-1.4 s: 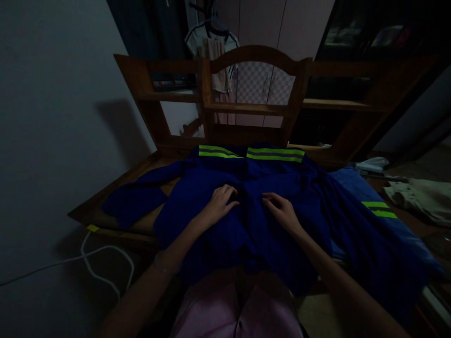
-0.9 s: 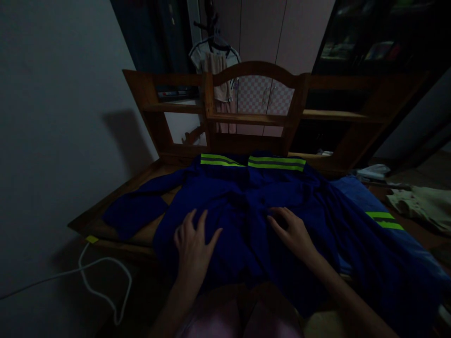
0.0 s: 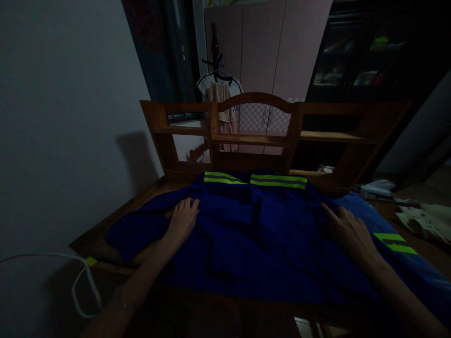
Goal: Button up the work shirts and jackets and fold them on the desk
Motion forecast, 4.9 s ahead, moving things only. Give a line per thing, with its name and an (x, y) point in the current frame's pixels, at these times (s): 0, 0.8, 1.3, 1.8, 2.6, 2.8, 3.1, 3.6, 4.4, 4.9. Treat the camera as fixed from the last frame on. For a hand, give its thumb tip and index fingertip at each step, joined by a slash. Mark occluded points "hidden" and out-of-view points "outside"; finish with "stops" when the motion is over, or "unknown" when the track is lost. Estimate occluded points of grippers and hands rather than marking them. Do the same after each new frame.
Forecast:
blue work jacket with reflective stripes: (257, 237) (261, 234) (258, 235) (255, 231) (253, 230) stops
left hand: (200, 210)/(202, 204) (274, 223)/(269, 207) (246, 224)/(247, 222) (246, 232)/(248, 229) (248, 229)/(250, 226) (249, 230)/(250, 227) (247, 227)/(248, 225) (250, 231)/(251, 228) (251, 231)/(254, 230) (247, 227)/(249, 224)
right hand: (329, 219)/(322, 204) (275, 217)/(269, 211) (273, 217)/(268, 214) (263, 229)/(262, 229) (260, 232)/(255, 231) (260, 232)/(255, 230) (259, 235)/(257, 235) (259, 236)/(255, 233) (262, 233)/(257, 231) (258, 235)/(251, 231)

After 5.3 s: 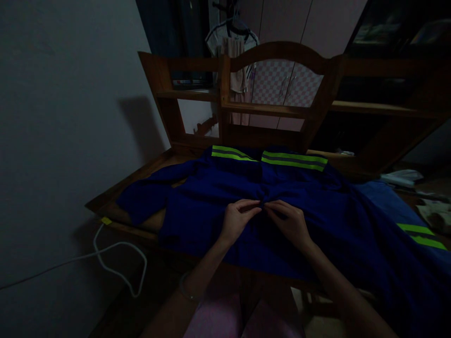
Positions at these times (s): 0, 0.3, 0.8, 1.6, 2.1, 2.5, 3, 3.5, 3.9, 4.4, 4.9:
left hand: (262, 209)/(262, 203) (260, 206)/(260, 204) (260, 208)/(259, 208) (258, 209)/(256, 209) (259, 214)/(256, 214) (259, 208)/(256, 208) (259, 206)/(259, 208) (259, 208)/(257, 207) (260, 208)/(259, 208) (262, 210)/(261, 209) (256, 205)/(256, 203)
right hand: (269, 210)/(263, 206) (267, 211)/(260, 206) (268, 208)/(265, 208) (265, 211)/(264, 209) (264, 212)/(262, 212) (265, 207)/(264, 208) (266, 207)/(264, 208) (265, 208)/(264, 208) (265, 206)/(265, 208) (267, 204)/(265, 206) (279, 212)/(276, 205)

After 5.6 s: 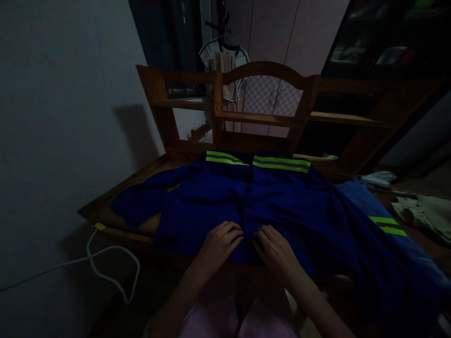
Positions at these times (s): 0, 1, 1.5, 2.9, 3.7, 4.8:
left hand: (241, 238)/(247, 235) (254, 240)/(254, 235) (251, 228)/(252, 227) (250, 228)/(249, 230) (248, 233)/(246, 233) (248, 233)/(246, 228)
right hand: (258, 240)/(254, 240) (276, 229)/(271, 221) (266, 234)/(261, 226) (255, 232)/(255, 231) (255, 228)/(256, 231) (254, 228)/(255, 231)

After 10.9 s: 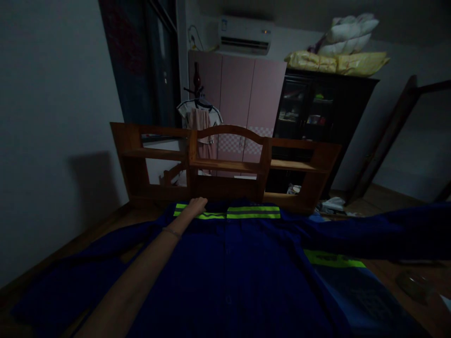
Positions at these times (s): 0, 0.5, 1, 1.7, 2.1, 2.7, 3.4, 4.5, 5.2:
blue work jacket with reflective stripes: (229, 268) (229, 268) (227, 263) (226, 262) (229, 266) (229, 270) (226, 273) (227, 278) (229, 281)
left hand: (208, 207)/(207, 202) (213, 219)/(212, 214) (211, 225)/(206, 216) (194, 221)/(195, 219) (223, 233)/(217, 224) (209, 233)/(207, 232) (206, 213)/(207, 220) (213, 235)/(214, 242) (217, 233)/(213, 244)

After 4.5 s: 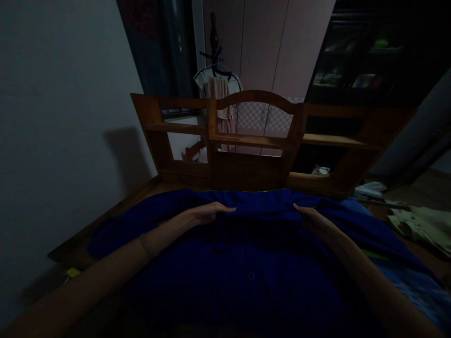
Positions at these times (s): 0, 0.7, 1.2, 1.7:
left hand: (236, 210)/(237, 217) (240, 209)/(236, 219) (244, 201)/(245, 197) (232, 224)/(235, 201)
right hand: (293, 206)/(287, 212) (286, 226)/(273, 215) (300, 212)/(295, 210) (302, 211)/(293, 200)

